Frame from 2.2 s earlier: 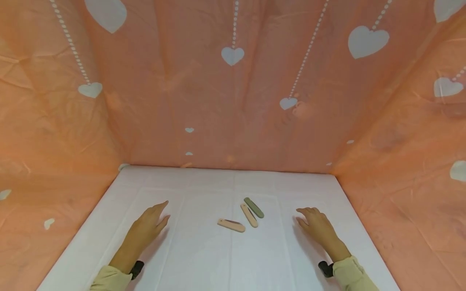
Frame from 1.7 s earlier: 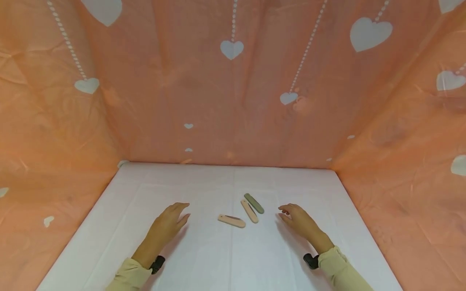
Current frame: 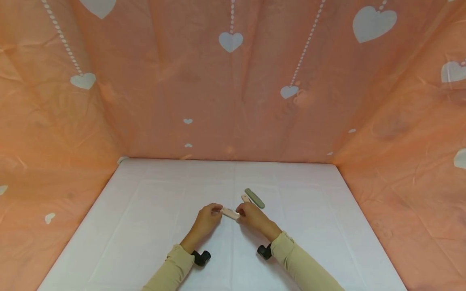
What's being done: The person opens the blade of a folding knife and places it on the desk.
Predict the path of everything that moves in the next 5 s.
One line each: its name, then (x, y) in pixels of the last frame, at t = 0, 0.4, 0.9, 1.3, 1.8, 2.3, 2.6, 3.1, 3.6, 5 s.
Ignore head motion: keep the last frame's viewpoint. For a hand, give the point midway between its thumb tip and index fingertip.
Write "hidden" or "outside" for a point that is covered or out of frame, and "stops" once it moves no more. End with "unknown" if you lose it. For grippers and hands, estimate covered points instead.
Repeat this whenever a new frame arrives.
left hand: (219, 211) (221, 205) (225, 205) (229, 208) (228, 208) (228, 208) (228, 208) (227, 209) (225, 208) (222, 215)
right hand: (234, 216) (235, 215) (233, 217) (233, 211) (233, 207) (233, 208) (233, 207) (237, 207) (240, 206) (249, 213)

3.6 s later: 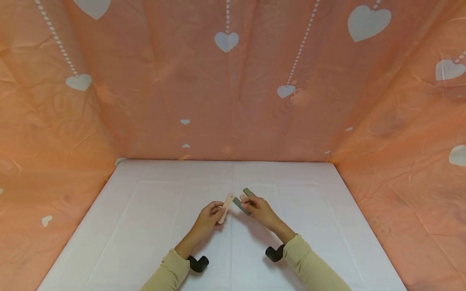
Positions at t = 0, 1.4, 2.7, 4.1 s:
peach folding knife: (227, 205) (231, 213) (228, 214) (210, 190)
left hand: (223, 208) (221, 215) (211, 212) (188, 188)
right hand: (238, 205) (247, 213) (245, 214) (234, 191)

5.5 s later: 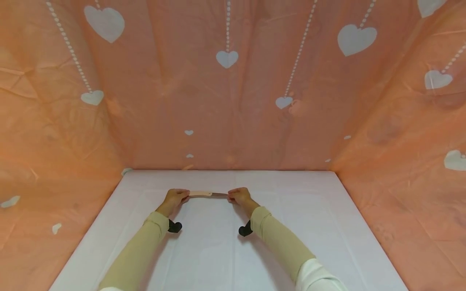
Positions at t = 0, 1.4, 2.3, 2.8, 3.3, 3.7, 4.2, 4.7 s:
left hand: (186, 193) (184, 195) (184, 196) (181, 194) (198, 185) (218, 189) (230, 199) (239, 211)
right hand: (225, 194) (223, 194) (224, 198) (225, 197) (239, 189) (249, 194) (254, 206) (252, 210)

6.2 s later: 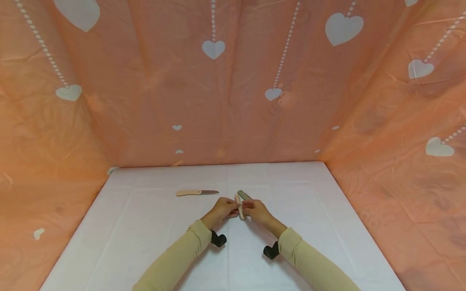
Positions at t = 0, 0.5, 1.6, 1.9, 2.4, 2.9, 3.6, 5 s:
peach folding knife: (240, 208) (239, 206) (233, 198) (232, 200) (228, 198) (228, 198) (224, 198) (218, 206)
left hand: (236, 206) (235, 204) (228, 196) (228, 198) (226, 198) (226, 200) (221, 202) (208, 210)
right hand: (239, 207) (240, 204) (231, 196) (232, 197) (229, 203) (230, 203) (232, 203) (236, 207)

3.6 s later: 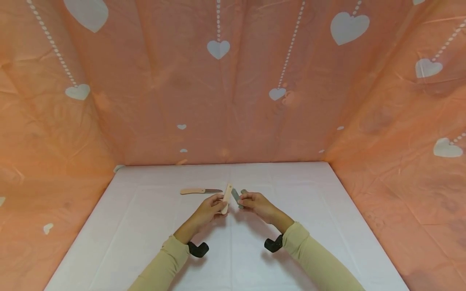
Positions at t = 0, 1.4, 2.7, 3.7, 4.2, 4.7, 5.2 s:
peach folding knife: (228, 196) (222, 204) (224, 222) (224, 225) (219, 210) (210, 200) (202, 200)
left hand: (225, 201) (212, 208) (212, 223) (210, 224) (201, 210) (189, 199) (181, 199)
right hand: (236, 202) (240, 206) (243, 221) (240, 223) (237, 207) (231, 201) (221, 200)

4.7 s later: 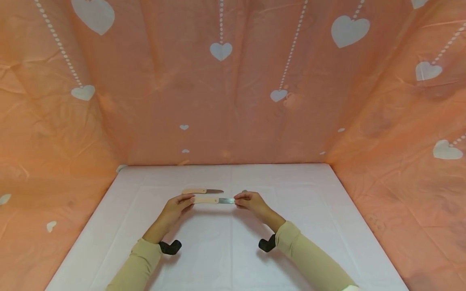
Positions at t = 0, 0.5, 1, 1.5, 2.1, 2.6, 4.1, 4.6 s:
peach folding knife: (212, 200) (203, 200) stops
left hand: (191, 198) (182, 199) (180, 198) (181, 200) (181, 201) (180, 201) (239, 198) (243, 197)
right hand: (232, 201) (222, 200) (217, 201) (217, 201) (218, 202) (219, 202) (256, 191) (250, 194)

